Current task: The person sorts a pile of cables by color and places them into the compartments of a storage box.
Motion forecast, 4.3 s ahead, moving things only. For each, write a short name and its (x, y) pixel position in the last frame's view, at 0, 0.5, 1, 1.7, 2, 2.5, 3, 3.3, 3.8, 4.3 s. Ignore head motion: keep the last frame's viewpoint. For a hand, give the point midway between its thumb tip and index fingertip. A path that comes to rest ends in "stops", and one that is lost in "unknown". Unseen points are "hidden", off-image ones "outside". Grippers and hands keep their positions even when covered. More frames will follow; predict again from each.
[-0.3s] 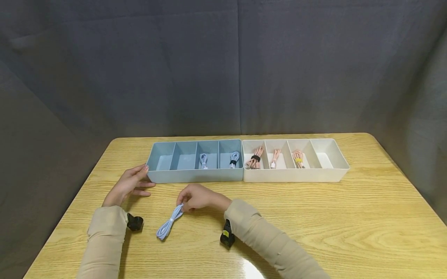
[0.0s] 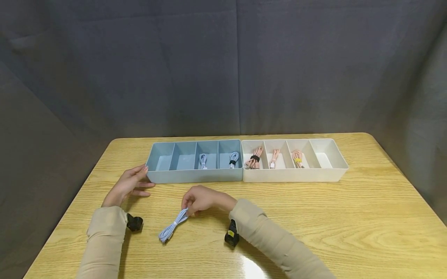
light blue bundled cable: (174, 225) (180, 228) (176, 223) (172, 204) (172, 193) (175, 175) (179, 159) (182, 154) (187, 151) (183, 161)
right hand: (189, 209) (198, 215) (195, 212) (193, 200) (191, 192) (191, 180) (192, 168) (193, 162) stops

